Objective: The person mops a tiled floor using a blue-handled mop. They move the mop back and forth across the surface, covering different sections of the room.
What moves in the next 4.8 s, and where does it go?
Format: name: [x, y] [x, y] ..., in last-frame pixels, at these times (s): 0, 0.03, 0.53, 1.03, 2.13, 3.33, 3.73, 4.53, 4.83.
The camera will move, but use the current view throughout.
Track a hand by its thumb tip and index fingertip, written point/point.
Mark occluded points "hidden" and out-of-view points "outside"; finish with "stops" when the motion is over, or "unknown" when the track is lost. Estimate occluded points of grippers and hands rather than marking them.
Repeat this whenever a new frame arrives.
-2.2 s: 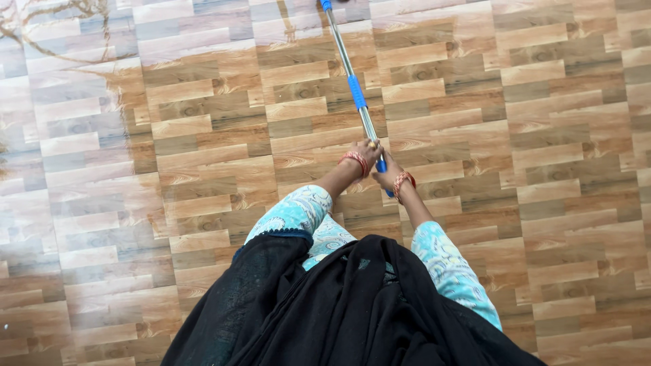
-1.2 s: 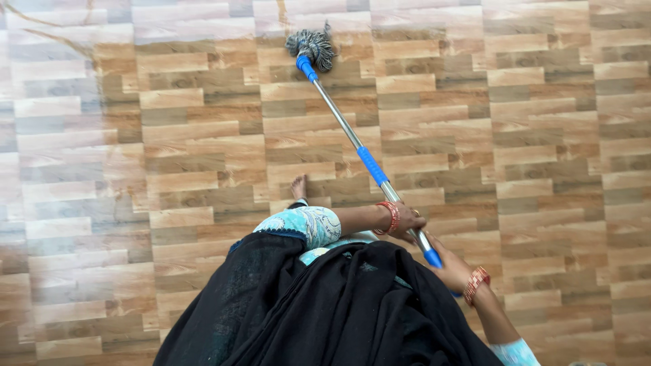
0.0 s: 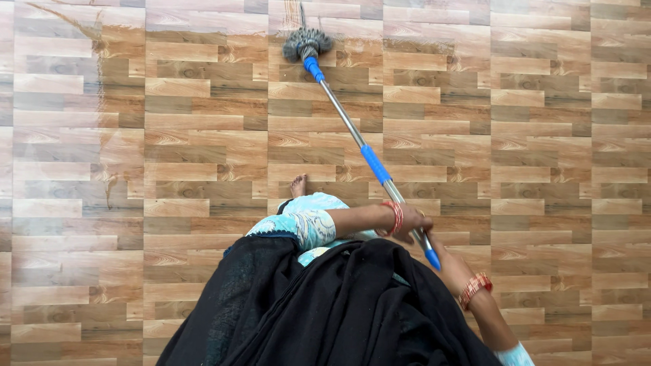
blue-handled mop: [370, 156] [371, 157] [352, 108] [348, 97] [335, 62] [305, 76] [296, 167] [300, 93] [302, 117]
left hand: [408, 242]/[425, 227] [410, 246]/[428, 232] [371, 196]/[388, 170] [362, 185]/[381, 160] [350, 139]/[349, 136] [320, 167]/[311, 151] [297, 292]/[279, 261] [287, 169]/[285, 164] [286, 205]/[281, 194]
right hand: [429, 264]/[432, 226] [433, 269]/[434, 231] [384, 200]/[390, 173] [376, 186]/[384, 160] [352, 140]/[355, 140] [322, 148]/[317, 132] [289, 258]/[284, 253] [291, 166]/[285, 156] [287, 194]/[281, 187]

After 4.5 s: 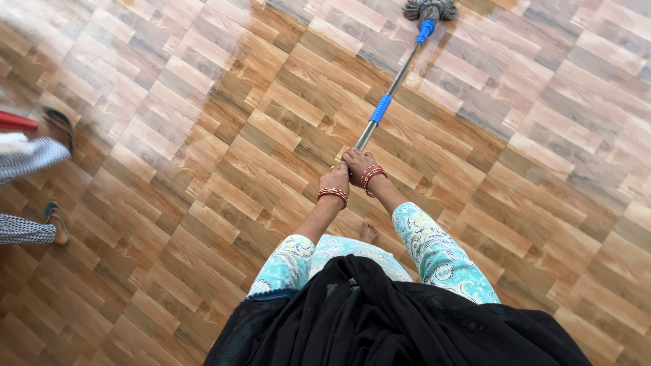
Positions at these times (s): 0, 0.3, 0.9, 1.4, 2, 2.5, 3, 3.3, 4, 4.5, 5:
blue-handled mop: [384, 104] [376, 129] [375, 197] [429, 112] [374, 186] [377, 196] [422, 129] [397, 149] [384, 170] [454, 89] [460, 146]
left hand: [341, 172]/[341, 166] [327, 207]/[326, 195] [297, 280]/[303, 257] [373, 166]/[374, 160] [296, 272]/[299, 247] [301, 281]/[298, 258] [357, 192]/[360, 174] [336, 229]/[331, 206] [303, 248]/[301, 227] [402, 160]/[399, 148] [433, 240]/[471, 242]
right hand: [346, 171]/[344, 160] [331, 196]/[329, 187] [314, 261]/[311, 254] [385, 161]/[380, 153] [309, 245]/[307, 238] [308, 254]/[306, 248] [370, 181]/[367, 171] [340, 208]/[338, 203] [314, 226]/[313, 219] [419, 144]/[408, 146] [451, 255]/[451, 249]

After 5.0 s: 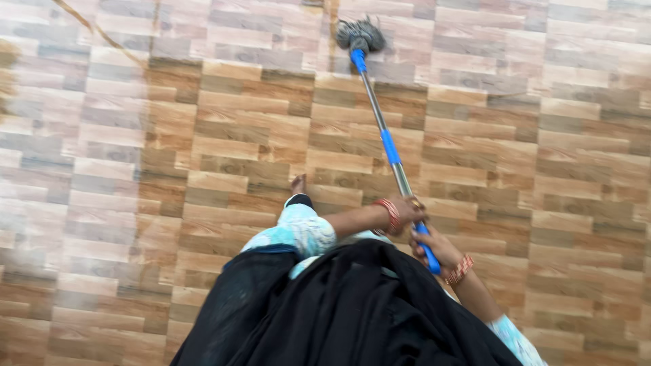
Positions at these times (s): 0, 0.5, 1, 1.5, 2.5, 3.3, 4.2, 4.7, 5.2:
blue-handled mop: [388, 139] [366, 118] [386, 146] [379, 142] [401, 147] [409, 152] [386, 106] [399, 133] [394, 92]
left hand: [398, 228]/[429, 218] [381, 194]/[391, 187] [407, 249]/[412, 233] [403, 241]/[411, 225] [429, 240]/[445, 221] [441, 251]/[448, 230] [399, 195]/[409, 174] [425, 229]/[436, 205] [413, 205]/[420, 155]
right hand: [416, 234]/[414, 229] [377, 198]/[381, 199] [407, 263]/[414, 239] [404, 257]/[412, 230] [439, 255]/[446, 227] [441, 265]/[454, 233] [394, 205]/[407, 182] [423, 239]/[435, 214] [400, 173]/[400, 169]

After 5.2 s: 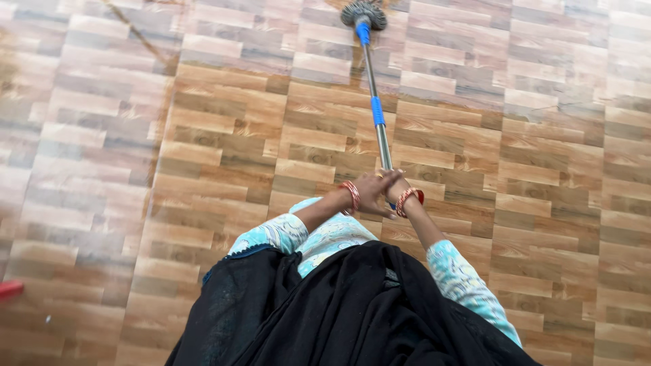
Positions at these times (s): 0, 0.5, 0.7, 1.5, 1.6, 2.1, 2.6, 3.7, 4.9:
blue-handled mop: [376, 107] [353, 127] [353, 108] [332, 139] [329, 145] [328, 113] [315, 142] [316, 117] [320, 130]
left hand: [392, 221]/[400, 171] [386, 229]/[390, 186] [371, 200]/[368, 169] [320, 227]/[295, 200] [314, 225]/[293, 201] [324, 176]/[315, 165] [305, 215]/[294, 195] [304, 186]/[297, 172] [298, 202]/[291, 186]
right hand: [379, 185]/[379, 180] [365, 197]/[367, 197] [360, 169]/[362, 172] [307, 200]/[307, 208] [303, 210]/[304, 219] [320, 164]/[321, 170] [300, 202]/[293, 190] [315, 192]/[302, 172] [294, 199]/[291, 187]

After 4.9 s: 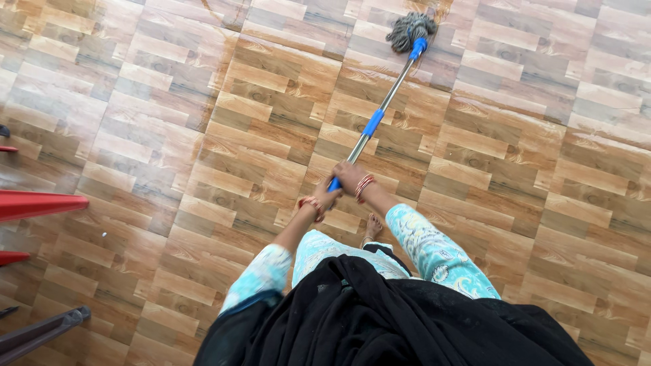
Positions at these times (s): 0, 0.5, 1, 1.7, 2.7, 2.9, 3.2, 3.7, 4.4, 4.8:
blue-handled mop: [375, 118] [360, 136] [344, 178] [378, 112] [396, 78] [413, 90] [426, 140] [420, 103] [409, 169] [407, 146]
left hand: [342, 191]/[337, 173] [327, 217]/[319, 197] [301, 267]/[296, 242] [349, 187]/[343, 166] [356, 147]/[348, 137] [384, 172]/[376, 165] [378, 228]/[391, 214] [387, 187]/[408, 177] [413, 269]/[434, 264] [394, 239]/[416, 231]
right hand: [339, 187]/[337, 175] [326, 210]/[323, 197] [302, 254]/[299, 241] [344, 175]/[342, 169] [365, 143]/[364, 139] [375, 154]/[367, 158] [398, 236]/[395, 238] [389, 182]/[388, 185] [414, 277]/[418, 285] [396, 245]/[397, 243]

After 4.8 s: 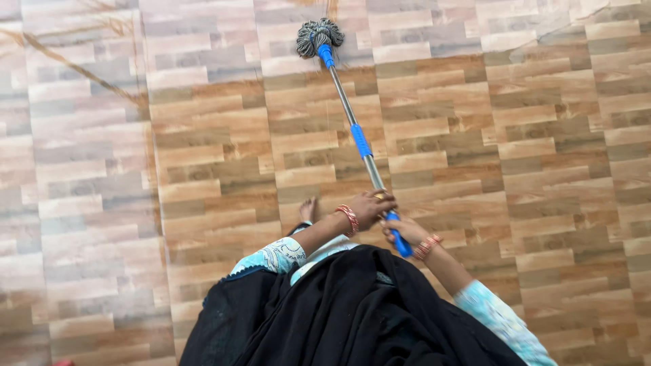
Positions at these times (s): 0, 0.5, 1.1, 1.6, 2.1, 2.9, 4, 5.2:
blue-handled mop: [359, 135] [341, 94] [353, 144] [329, 98] [336, 117] [319, 95] [323, 117] [324, 87]
left hand: [380, 219]/[396, 204] [356, 169]/[368, 153] [390, 226]/[402, 212] [339, 172]/[350, 154] [366, 197]/[376, 181] [331, 172]/[340, 152] [358, 195]/[364, 179] [321, 163]/[321, 144]
right hand: [384, 223]/[384, 221] [358, 167]/[360, 171] [394, 224]/[395, 225] [336, 163]/[339, 170] [368, 192]/[369, 195] [325, 161]/[329, 166] [356, 190]/[359, 195] [323, 155]/[323, 157]

